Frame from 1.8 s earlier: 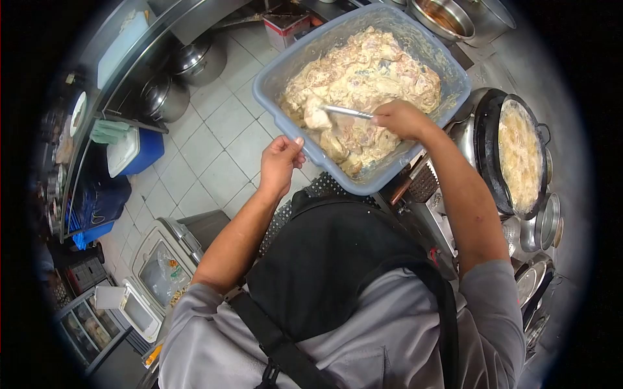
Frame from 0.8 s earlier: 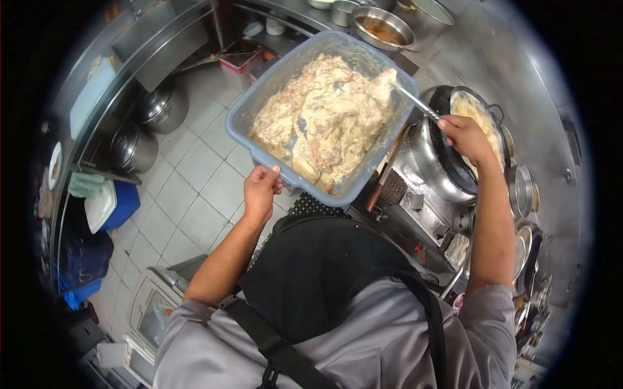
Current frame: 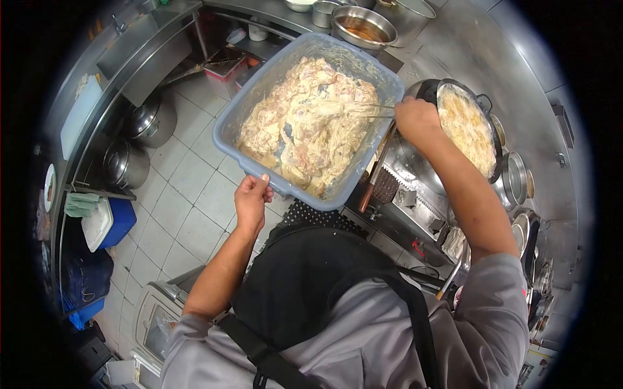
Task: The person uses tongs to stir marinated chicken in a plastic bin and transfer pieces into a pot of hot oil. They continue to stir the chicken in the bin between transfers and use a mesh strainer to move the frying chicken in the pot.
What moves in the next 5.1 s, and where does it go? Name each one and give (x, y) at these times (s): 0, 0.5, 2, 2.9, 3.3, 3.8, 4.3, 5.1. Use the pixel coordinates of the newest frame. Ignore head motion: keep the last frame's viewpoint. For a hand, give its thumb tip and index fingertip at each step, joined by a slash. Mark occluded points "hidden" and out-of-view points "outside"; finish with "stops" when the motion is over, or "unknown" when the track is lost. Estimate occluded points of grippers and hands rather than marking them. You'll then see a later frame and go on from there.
metal tongs: (378, 111) (405, 87) (433, 119) (278, 109) (307, 114) (275, 121) (329, 88) (523, 144)
battered chicken piece: (354, 111) (374, 74) hidden hidden hidden hidden hidden hidden
battered chicken piece: hidden hidden hidden hidden hidden hidden (293, 81) (513, 135)
right hand: (406, 115)/(406, 113) (428, 101)/(430, 106) (451, 137)/(450, 126) (301, 104)/(304, 108) (327, 113)/(335, 112) (289, 125)/(289, 126) (356, 100)/(352, 94) (531, 157)/(529, 154)

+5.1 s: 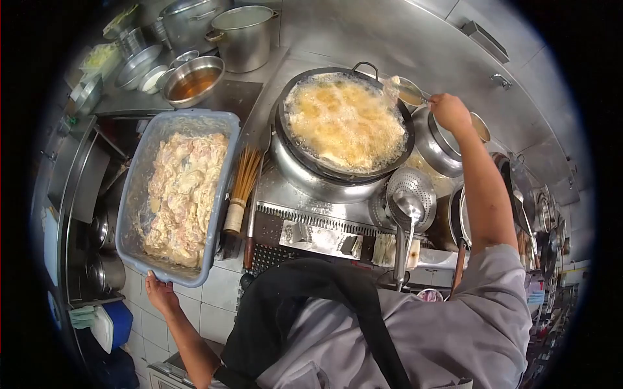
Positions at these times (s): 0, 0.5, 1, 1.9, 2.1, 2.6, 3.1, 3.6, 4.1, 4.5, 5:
metal tongs: (415, 93) (397, 74) (407, 89) (408, 86) (409, 94) (394, 96) (313, 65) (164, 181) (163, 169) (158, 179) (167, 147)
battered chicken piece: (390, 92) (377, 97) (379, 94) (381, 90) (384, 94) hidden hidden hidden hidden hidden hidden
right hand: (433, 104)/(432, 100) (411, 86)/(411, 86) (419, 100)/(419, 98) (426, 91)/(424, 89) (424, 97)/(423, 95) (408, 101)/(412, 99) (338, 76)/(339, 70) (174, 181)/(181, 172) (170, 171)/(178, 167) (169, 172)/(174, 171) (176, 146)/(182, 142)

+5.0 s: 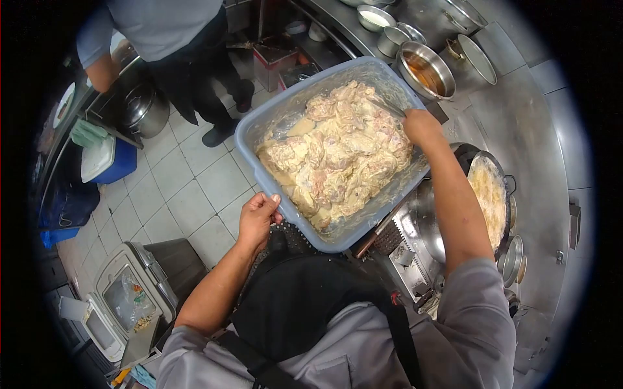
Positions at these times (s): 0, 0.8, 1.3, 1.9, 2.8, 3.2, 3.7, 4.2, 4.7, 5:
metal tongs: (391, 108) (421, 98) (519, 156) (515, 193) (532, 198) (498, 258) (439, 287) (515, 270) (521, 226) (517, 228)
battered chicken wing: (368, 99) (390, 86) (492, 129) (508, 175) hidden hidden hidden hidden hidden hidden
left hand: (277, 196)/(275, 206) (277, 196)/(275, 206) (276, 196)/(274, 204) (278, 196)/(277, 200) (274, 197)/(274, 200) (278, 195)/(278, 199) (267, 209)/(277, 214) (293, 264)/(288, 260) (313, 291)/(306, 287) (307, 296)/(300, 292)
right hand: (407, 121)/(408, 121) (436, 117)/(433, 114) (526, 185)/(524, 179) (512, 202)/(512, 201) (533, 213)/(534, 209) (483, 283)/(494, 273) (426, 307)/(433, 301) (507, 283)/(510, 280) (524, 234)/(522, 232) (523, 233)/(523, 233)

